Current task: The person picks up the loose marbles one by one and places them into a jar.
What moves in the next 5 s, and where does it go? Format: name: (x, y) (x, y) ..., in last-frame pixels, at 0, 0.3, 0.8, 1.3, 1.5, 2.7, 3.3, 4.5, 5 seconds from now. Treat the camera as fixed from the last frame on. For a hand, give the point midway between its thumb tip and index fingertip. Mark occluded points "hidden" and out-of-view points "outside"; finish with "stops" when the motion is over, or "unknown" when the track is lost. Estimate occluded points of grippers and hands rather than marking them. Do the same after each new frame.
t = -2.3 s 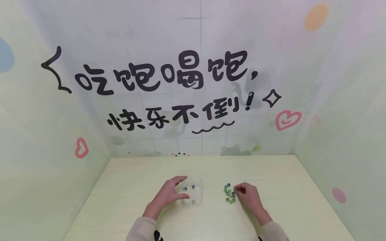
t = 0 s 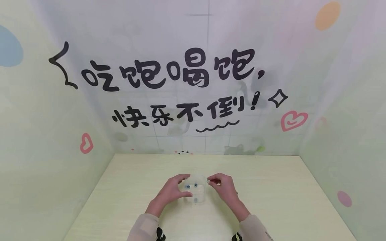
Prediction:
light green glass marble: (209, 181) (204, 183) (198, 196) stops
right hand: (203, 180) (198, 182) (199, 182) (203, 180) (205, 180) (226, 178) (227, 180) stops

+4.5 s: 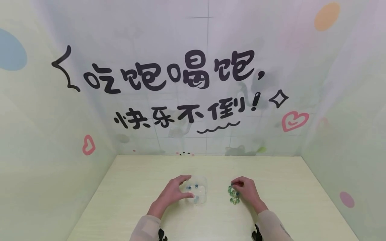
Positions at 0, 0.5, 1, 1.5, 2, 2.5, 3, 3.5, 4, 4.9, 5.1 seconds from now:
blue glass marble: (233, 184) (233, 183) (235, 182) (233, 182) (231, 180) (229, 179) (227, 179) (222, 179) (218, 180) (210, 180) (209, 180)
right hand: (227, 184) (227, 184) (229, 182) (228, 182) (225, 180) (224, 179) (221, 179) (216, 179) (212, 180) (204, 180) (203, 179)

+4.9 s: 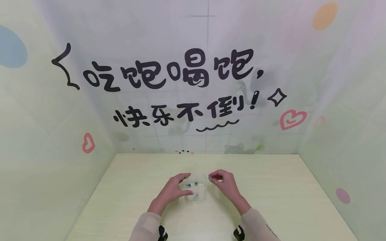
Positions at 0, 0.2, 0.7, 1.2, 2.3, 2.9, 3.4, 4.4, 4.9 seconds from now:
blue glass marble: (210, 177) (209, 177) (205, 178) (203, 179) (204, 187) stops
right hand: (204, 177) (203, 177) (199, 177) (197, 179) (196, 180) (200, 179) (204, 178) (214, 179) (220, 180)

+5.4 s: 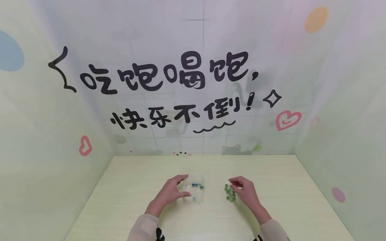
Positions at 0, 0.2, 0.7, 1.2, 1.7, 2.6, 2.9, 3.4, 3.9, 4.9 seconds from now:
right hand: (224, 183) (227, 184) (229, 188) (229, 190) (228, 190) (229, 191) (229, 191) (229, 191) (229, 189) (226, 188)

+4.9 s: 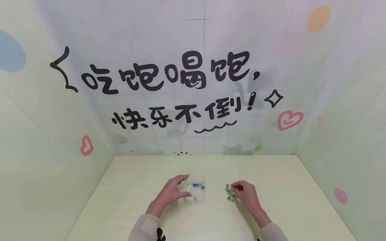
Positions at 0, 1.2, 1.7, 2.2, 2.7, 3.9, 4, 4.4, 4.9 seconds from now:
blue glass marble: (232, 187) (225, 184) (224, 184) (222, 184) (220, 184) (207, 186) (206, 186) stops
right hand: (227, 188) (219, 185) (218, 185) (216, 184) (214, 185) (201, 185) (200, 186) stops

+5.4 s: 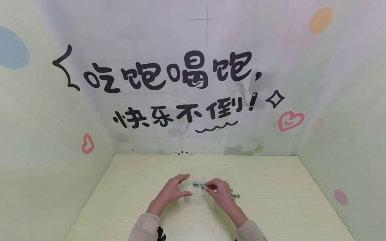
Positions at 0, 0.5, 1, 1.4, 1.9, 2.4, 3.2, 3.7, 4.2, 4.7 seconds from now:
right hand: (200, 187) (205, 187) (210, 186) (216, 187) (223, 187) (228, 190) (233, 194) stops

